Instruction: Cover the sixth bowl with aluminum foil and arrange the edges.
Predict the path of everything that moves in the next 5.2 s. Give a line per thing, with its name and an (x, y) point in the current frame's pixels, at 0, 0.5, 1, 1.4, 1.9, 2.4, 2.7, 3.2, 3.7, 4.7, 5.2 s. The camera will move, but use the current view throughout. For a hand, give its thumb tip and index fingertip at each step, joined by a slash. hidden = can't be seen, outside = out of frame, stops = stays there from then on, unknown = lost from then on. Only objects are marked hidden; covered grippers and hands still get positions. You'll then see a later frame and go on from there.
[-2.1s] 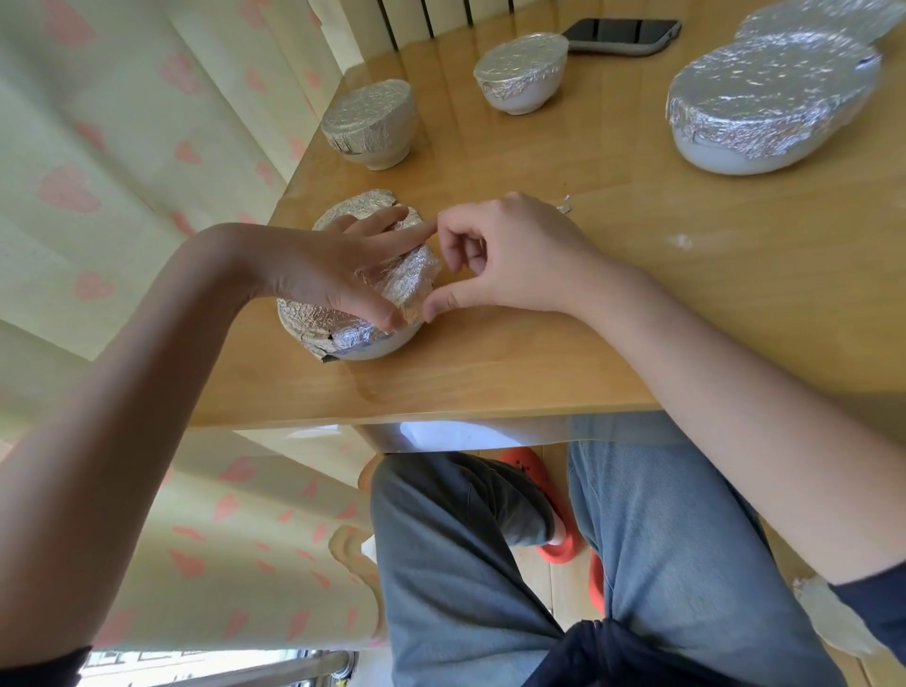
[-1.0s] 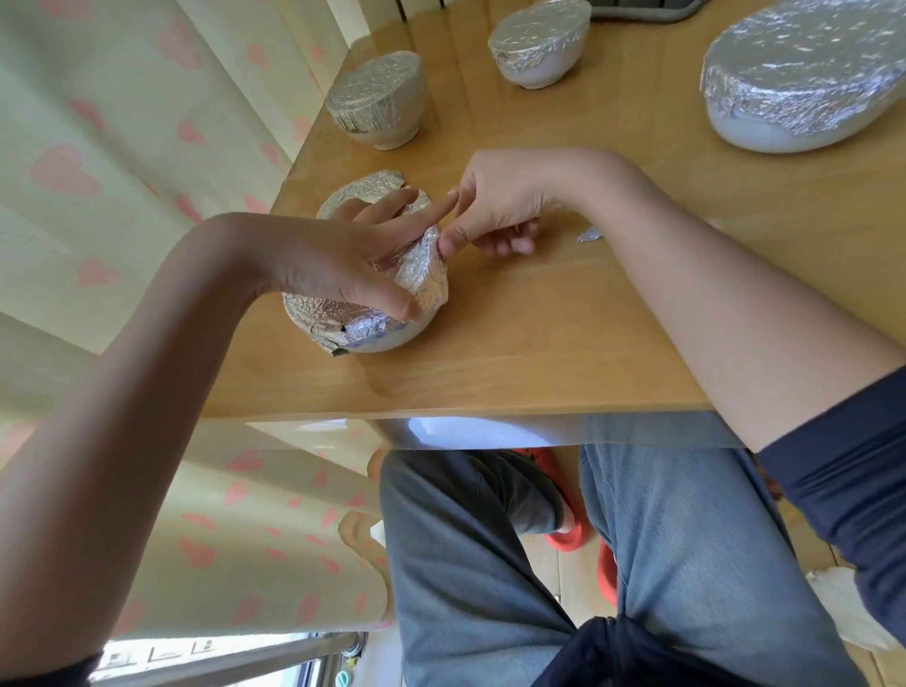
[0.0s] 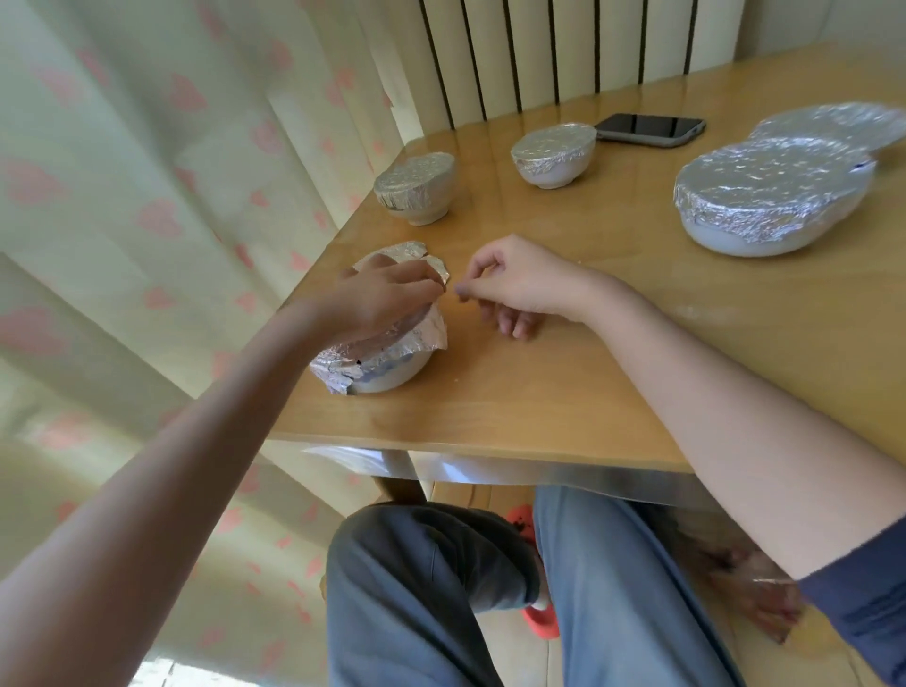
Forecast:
foil-covered white bowl: (377, 341) (369, 340) (372, 341) (371, 343) (369, 343) (368, 345) (367, 344) (368, 345) (371, 344) (371, 345) (355, 345)
left hand: (430, 295)/(445, 286) (405, 377)/(462, 283) (397, 380)/(460, 285) (409, 376)/(462, 293) (412, 370)/(460, 313) (422, 360)/(462, 288) (422, 356)/(465, 296) (419, 363)/(464, 283) unknown
right hand: (450, 287)/(462, 298) (416, 347)/(440, 309) (423, 342)/(446, 318) (423, 344)/(444, 320) (434, 332)/(444, 319) (430, 328)/(474, 293) (429, 323)/(440, 297) (427, 327)/(459, 276) (417, 312)/(438, 303) (415, 351)/(403, 311) (465, 333)/(452, 317)

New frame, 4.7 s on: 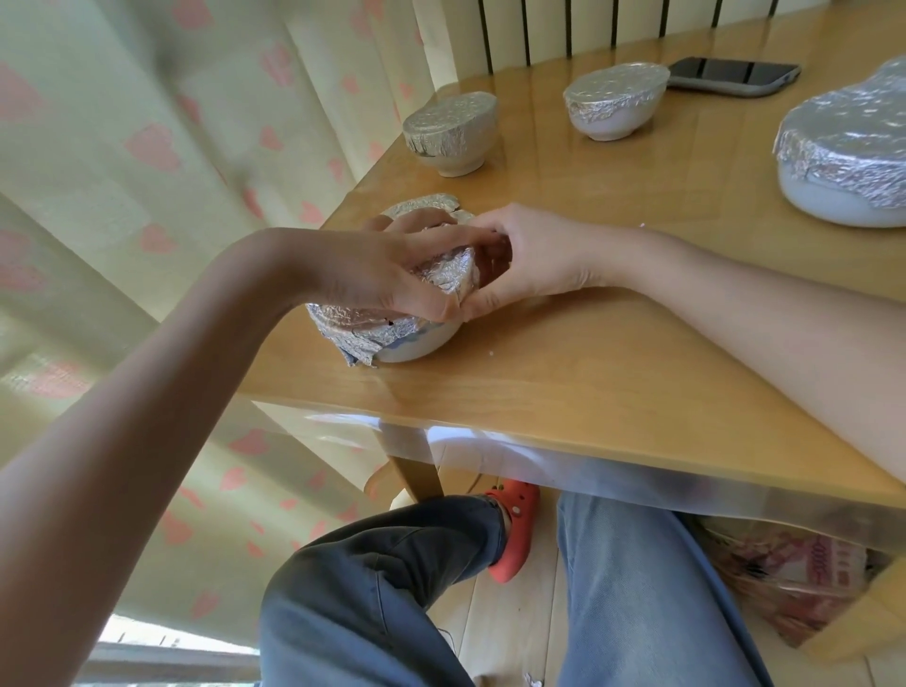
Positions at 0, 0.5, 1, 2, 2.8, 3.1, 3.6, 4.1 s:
foil-covered white bowl: (394, 306) (375, 306) (386, 290) (393, 294) stops
left hand: (457, 321)/(515, 236) (463, 163)/(414, 117) (474, 390)/(468, 293) (391, 380)/(465, 216) (389, 375)/(466, 219) (390, 373)/(463, 216) stops
right hand: (447, 317)/(433, 270) (504, 300)/(489, 281) (482, 324)/(490, 294) (423, 316)/(471, 270) (446, 290)/(485, 286) (441, 358)/(505, 307) (447, 318)/(488, 295) (442, 309)/(493, 280)

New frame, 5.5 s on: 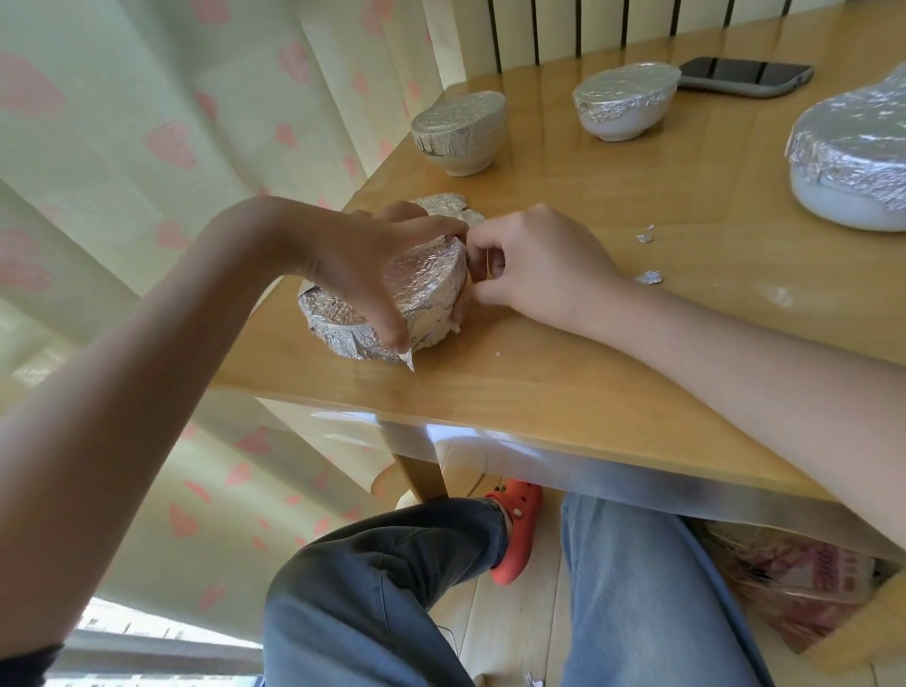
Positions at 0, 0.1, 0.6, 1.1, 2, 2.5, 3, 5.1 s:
left hand: (406, 363)/(473, 229) (406, 357)/(475, 235) (406, 351)/(472, 241) (427, 338)/(458, 232) (428, 338)/(457, 231) (422, 341)/(457, 233) (425, 339)/(454, 227) (374, 384)/(470, 241)
right hand: (461, 295)/(479, 279) (458, 281)/(477, 274) (461, 341)/(507, 322) (455, 305)/(478, 301) (425, 353)/(494, 317) (442, 315)/(498, 293) (455, 293)/(432, 235) (456, 274)/(434, 229)

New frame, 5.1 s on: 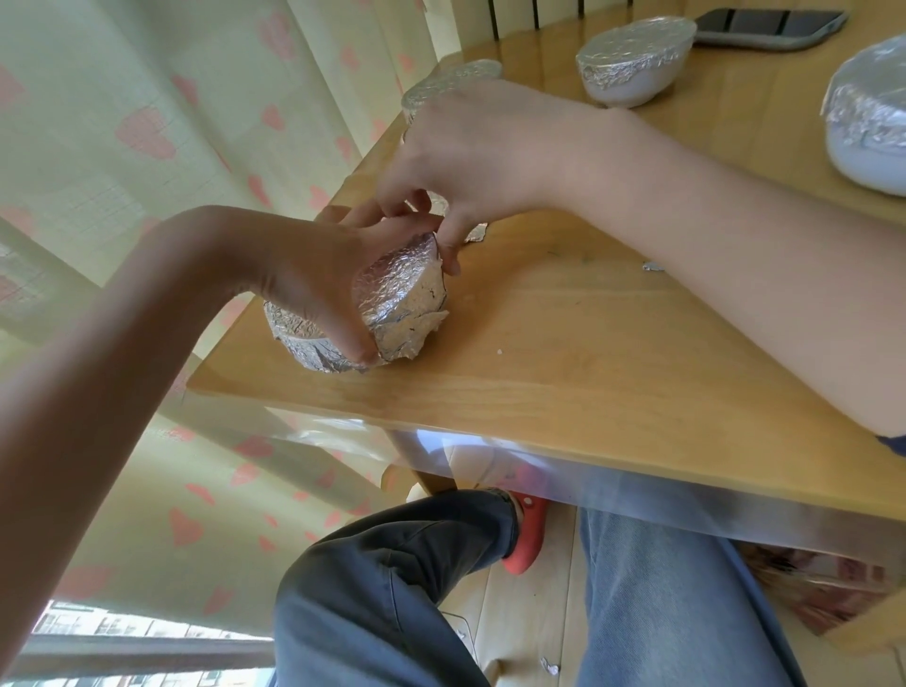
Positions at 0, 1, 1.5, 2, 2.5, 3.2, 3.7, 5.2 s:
left hand: (361, 394)/(464, 227) (371, 373)/(456, 223) (410, 366)/(428, 171) (389, 364)/(415, 213) (395, 355)/(416, 160) (374, 373)/(450, 222) (389, 367)/(447, 226) (410, 358)/(441, 220)
right hand: (451, 264)/(427, 215) (412, 282)/(392, 229) (488, 243)/(479, 248) (454, 304)/(422, 303) (409, 355)/(440, 246) (408, 336)/(441, 261) (434, 312)/(448, 264) (436, 245)/(470, 254)

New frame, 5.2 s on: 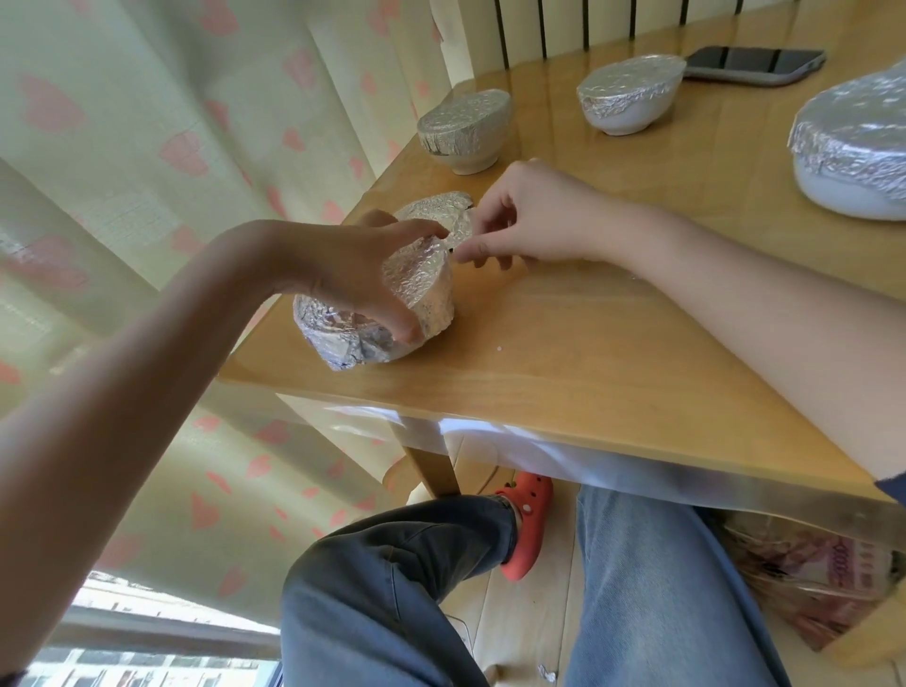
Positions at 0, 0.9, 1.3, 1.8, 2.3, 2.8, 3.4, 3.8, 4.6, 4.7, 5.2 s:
left hand: (421, 349)/(451, 232) (401, 367)/(456, 234) (397, 367)/(445, 237) (417, 362)/(445, 230) (387, 379)/(447, 205) (388, 360)/(452, 247) (390, 361)/(452, 244) (388, 359)/(448, 244) (257, 251)/(330, 258) (257, 253)/(329, 258) (294, 210)/(334, 190)
right hand: (446, 253)/(476, 263) (436, 307)/(456, 291) (435, 301)/(469, 262) (417, 264)/(471, 255) (422, 337)/(446, 280) (432, 299)/(450, 283) (422, 274)/(460, 276) (417, 264)/(458, 278) (387, 187)/(380, 227) (383, 185)/(376, 229) (428, 303)/(460, 308)

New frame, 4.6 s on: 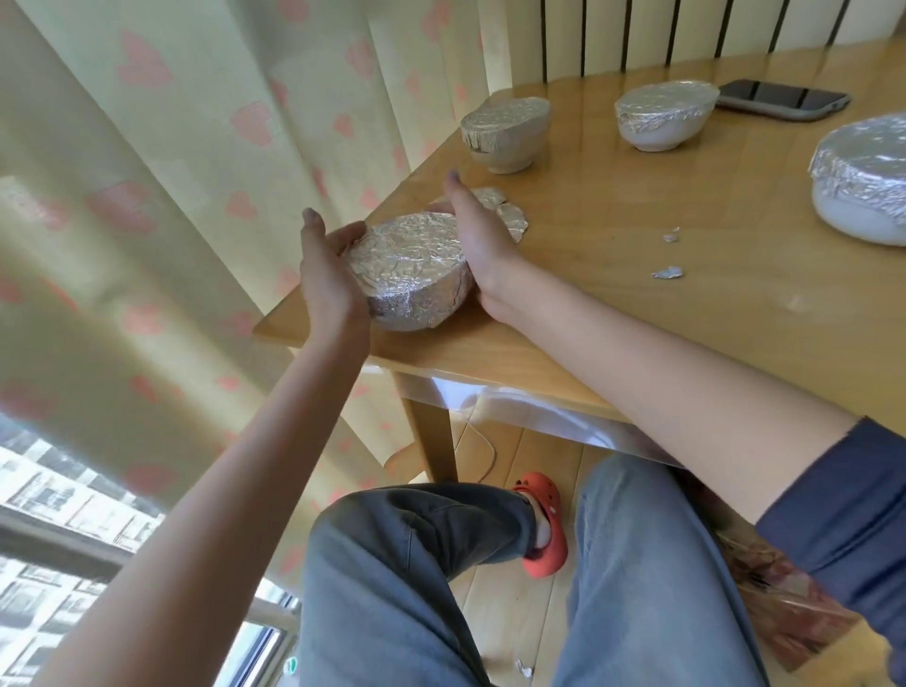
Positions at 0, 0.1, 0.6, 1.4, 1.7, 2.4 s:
foil-covered white bowl: (408, 269) (408, 269) (404, 269) (404, 269) (422, 261) (668, 147)
left hand: (314, 214)/(377, 230) (314, 216)/(376, 230) (366, 175)/(394, 165) (307, 219)/(361, 233) (321, 228)/(402, 224) (579, 99)/(649, 119)
right hand: (439, 170)/(423, 208) (436, 168)/(420, 210) (469, 275)/(497, 285) (471, 224)/(460, 235) (481, 197)/(442, 215) (711, 112)/(689, 122)

